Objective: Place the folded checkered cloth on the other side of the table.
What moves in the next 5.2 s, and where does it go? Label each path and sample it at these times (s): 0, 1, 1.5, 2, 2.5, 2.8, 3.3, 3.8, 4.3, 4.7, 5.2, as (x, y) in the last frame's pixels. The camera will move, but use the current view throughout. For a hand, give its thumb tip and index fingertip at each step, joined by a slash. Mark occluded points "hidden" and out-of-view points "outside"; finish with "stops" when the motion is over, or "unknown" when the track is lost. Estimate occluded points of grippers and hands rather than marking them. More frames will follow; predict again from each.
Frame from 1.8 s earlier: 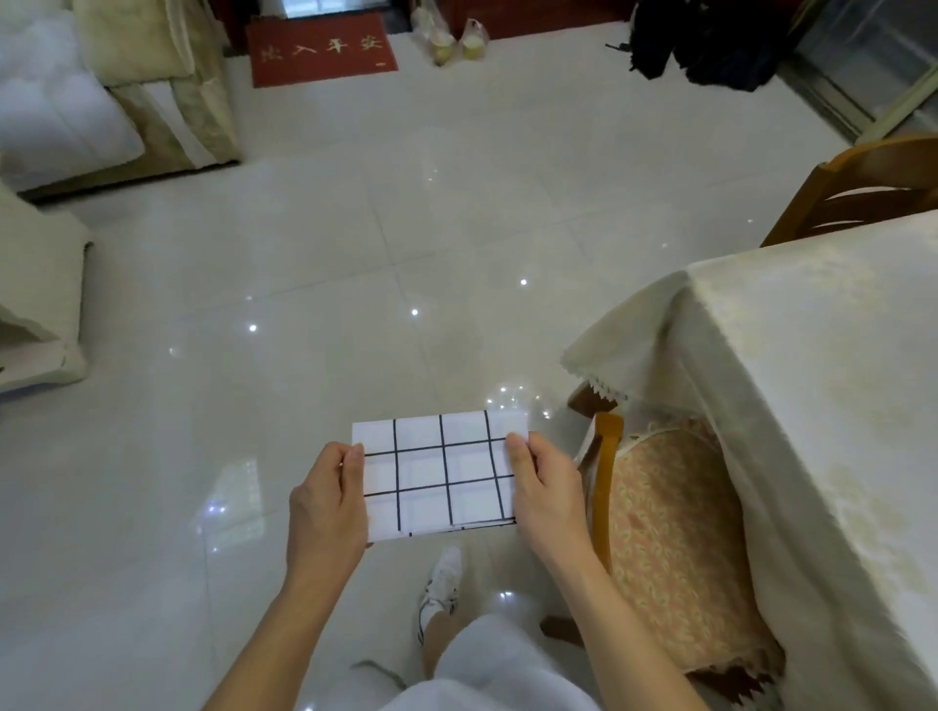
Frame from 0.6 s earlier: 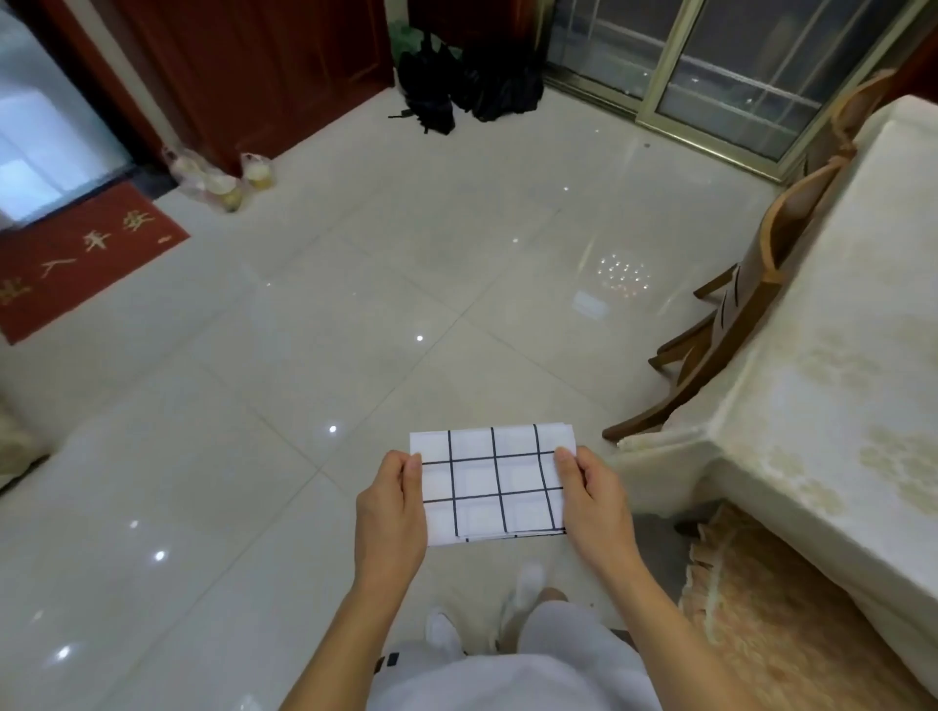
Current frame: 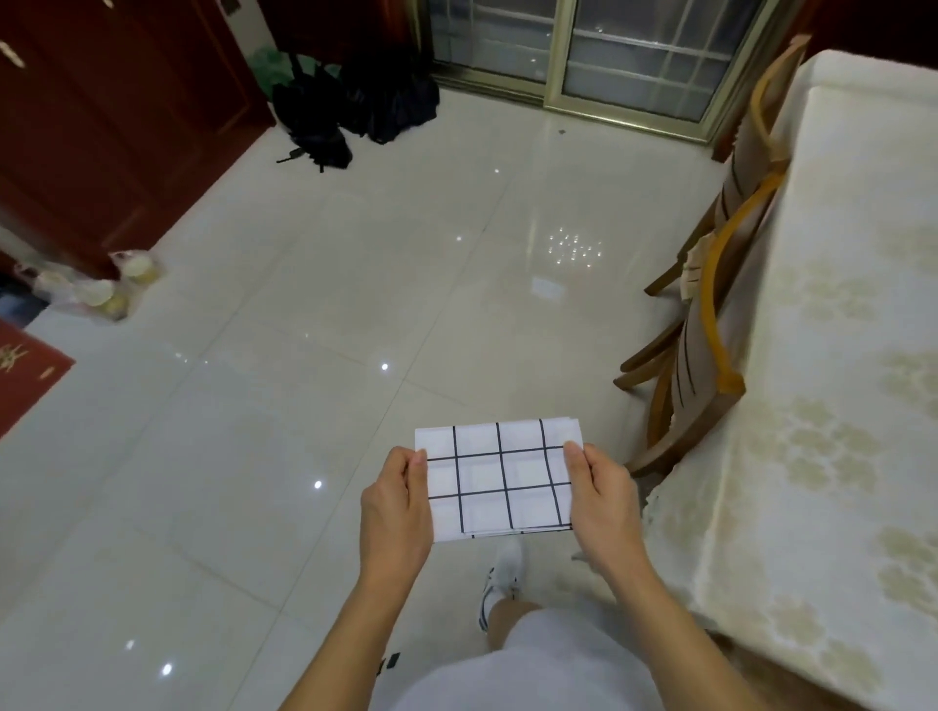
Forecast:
folded white checkered cloth: (498, 478) (539, 169) (566, 94) (668, 19) outside outside outside outside outside outside outside
left hand: (415, 455)/(426, 484) (496, 142)/(494, 164) (529, 68)/(526, 84) outside/(633, 12) outside outside outside outside outside outside outside
right hand: (573, 445)/(572, 489) (593, 166)/(581, 189) (614, 91)/(602, 114) (713, 20)/(704, 34) outside/(745, 7) outside outside outside outside outside outside

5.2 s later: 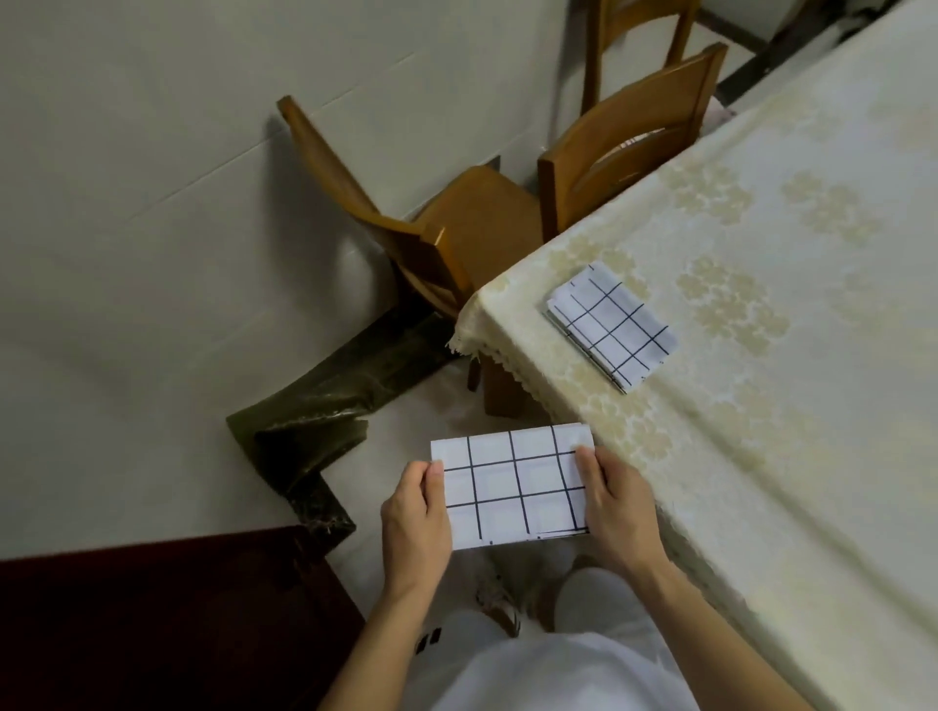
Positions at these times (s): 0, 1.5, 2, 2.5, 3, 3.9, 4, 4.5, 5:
folded white checkered cloth: (513, 485) (631, 307) (619, 316) (622, 313) (616, 321) stops
left hand: (436, 470)/(446, 488) (599, 263)/(601, 263) (589, 274)/(590, 271) (567, 319)/(590, 298) (553, 339)/(575, 316) (531, 363)/(562, 320) (532, 364)/(562, 321) (528, 365)/(562, 325) (537, 362)/(566, 325)
right hand: (578, 452)/(575, 488) (681, 340)/(666, 352) (666, 347)/(658, 356) (629, 383)/(653, 354) (586, 387)/(620, 367) (560, 384)/(603, 368) (561, 382)/(604, 369) (563, 382)/(604, 363) (562, 385)/(598, 368)

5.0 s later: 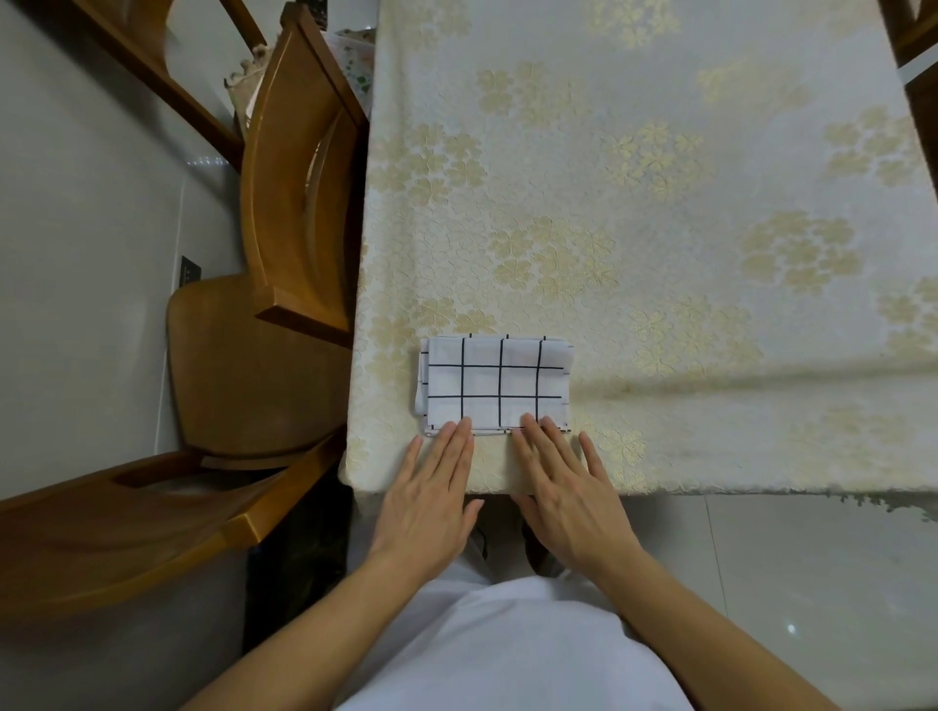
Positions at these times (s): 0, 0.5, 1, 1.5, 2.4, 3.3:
left hand: (478, 497)/(462, 432) (485, 394)/(474, 340) (485, 405)/(469, 351) (485, 441)/(463, 381) (486, 449)/(461, 392) (476, 397)/(461, 349)
right hand: (520, 492)/(526, 436) (515, 404)/(533, 351) (516, 414)/(537, 362) (514, 437)/(532, 385) (518, 443)/(535, 390) (535, 398)/(543, 354)

